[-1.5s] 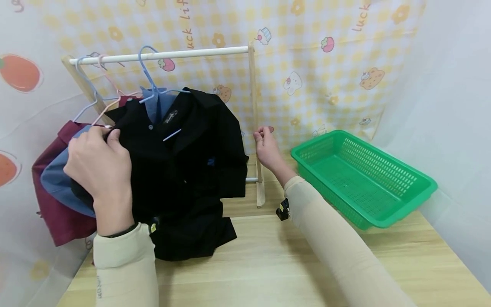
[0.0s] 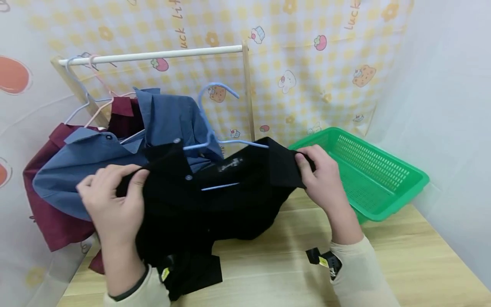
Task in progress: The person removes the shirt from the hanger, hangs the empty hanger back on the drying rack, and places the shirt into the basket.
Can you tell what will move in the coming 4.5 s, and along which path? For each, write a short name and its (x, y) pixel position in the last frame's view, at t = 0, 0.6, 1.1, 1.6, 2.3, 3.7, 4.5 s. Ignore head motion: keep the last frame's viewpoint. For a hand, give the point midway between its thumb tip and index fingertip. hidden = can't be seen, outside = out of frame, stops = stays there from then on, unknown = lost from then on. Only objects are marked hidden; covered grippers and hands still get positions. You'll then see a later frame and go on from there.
black shirt: (206, 203) (223, 210) (227, 211) (230, 211) (239, 217) (250, 211) (253, 220)
blue plastic hanger: (213, 146) (242, 156) (249, 159) (255, 163) (276, 166) (294, 162) (271, 176)
left hand: (136, 168) (167, 183) (172, 185) (171, 183) (187, 184) (185, 195) (211, 186)
right hand: (293, 156) (322, 168) (327, 172) (310, 171) (303, 170) (324, 177) (298, 181)

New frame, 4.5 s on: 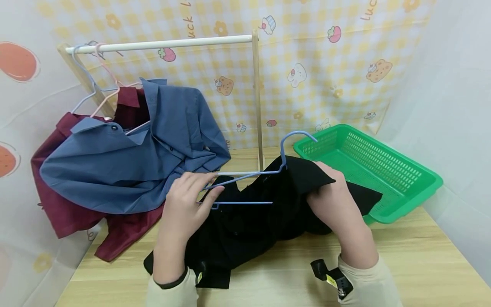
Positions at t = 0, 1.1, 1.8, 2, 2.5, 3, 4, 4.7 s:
black shirt: (257, 218) (258, 222) (253, 224) (255, 224) (256, 222) (253, 221) (242, 229) (242, 229)
blue plastic hanger: (278, 174) (266, 175) (239, 170) (228, 167) (213, 165) (185, 155) (158, 131) (145, 120)
left hand: (216, 182) (204, 195) (171, 194) (161, 193) (142, 193) (114, 193) (95, 184) (78, 174)
right hand: (306, 181) (299, 176) (302, 173) (305, 171) (320, 162) (312, 168) (292, 171) (259, 117)

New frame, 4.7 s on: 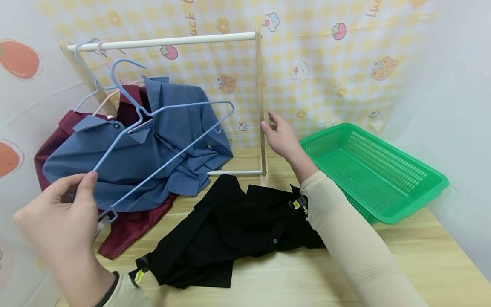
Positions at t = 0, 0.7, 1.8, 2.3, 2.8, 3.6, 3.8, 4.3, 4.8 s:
black shirt: (239, 229) (239, 229) (239, 229) (239, 229) (248, 229) (255, 228) (256, 230) (264, 238) (267, 231)
blue plastic hanger: (147, 119) (159, 82) (172, 90) stops
left hand: (80, 172) (103, 126) (124, 129) (181, 169) (186, 218) (220, 205) (233, 201) (259, 200) (249, 233)
right hand: (262, 115) (257, 114) (257, 116) (262, 129) (292, 195) (281, 199) (268, 204) (249, 219) (264, 216)

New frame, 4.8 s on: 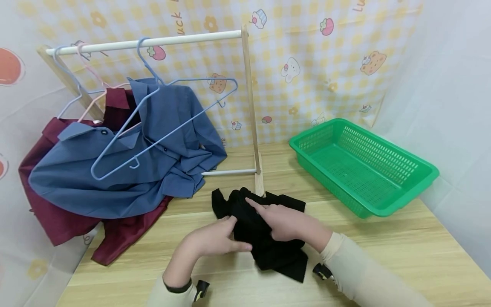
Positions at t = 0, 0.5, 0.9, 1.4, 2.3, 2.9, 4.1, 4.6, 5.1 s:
black shirt: (261, 229) (273, 230) (275, 237) (267, 247) (261, 235) (260, 231) (340, 152) (337, 154) (342, 157)
left hand: (242, 231) (259, 236) (262, 227) (258, 230) (249, 242) (242, 227) (324, 140) (327, 157) (316, 141)
right hand: (257, 214) (276, 221) (270, 212) (274, 255) (273, 231) (275, 226) (340, 144) (333, 163) (338, 145)

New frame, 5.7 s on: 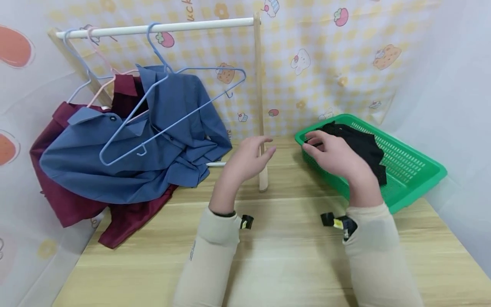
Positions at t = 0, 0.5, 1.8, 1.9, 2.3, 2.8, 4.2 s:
blue plastic hanger: (172, 75) (172, 75) (179, 75) (181, 74) (196, 74) stops
pink plastic hanger: (115, 77) (115, 77) (115, 77) (115, 77) (115, 77) (115, 77) (102, 66)
left hand: (273, 143) (214, 148) (123, 142) (129, 143) (140, 141) (63, 122) (29, 127)
right hand: (302, 140) (290, 145) (258, 119) stops

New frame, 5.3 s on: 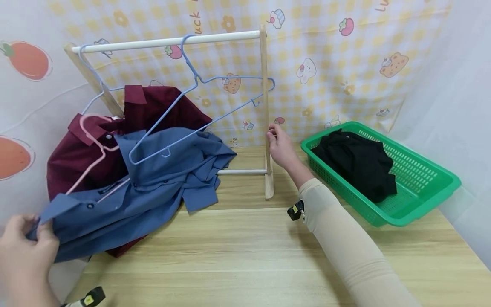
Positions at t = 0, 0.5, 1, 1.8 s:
blue shirt: (140, 189) (141, 196) (142, 204) hidden
pink plastic hanger: (104, 153) (120, 167) (139, 181) hidden

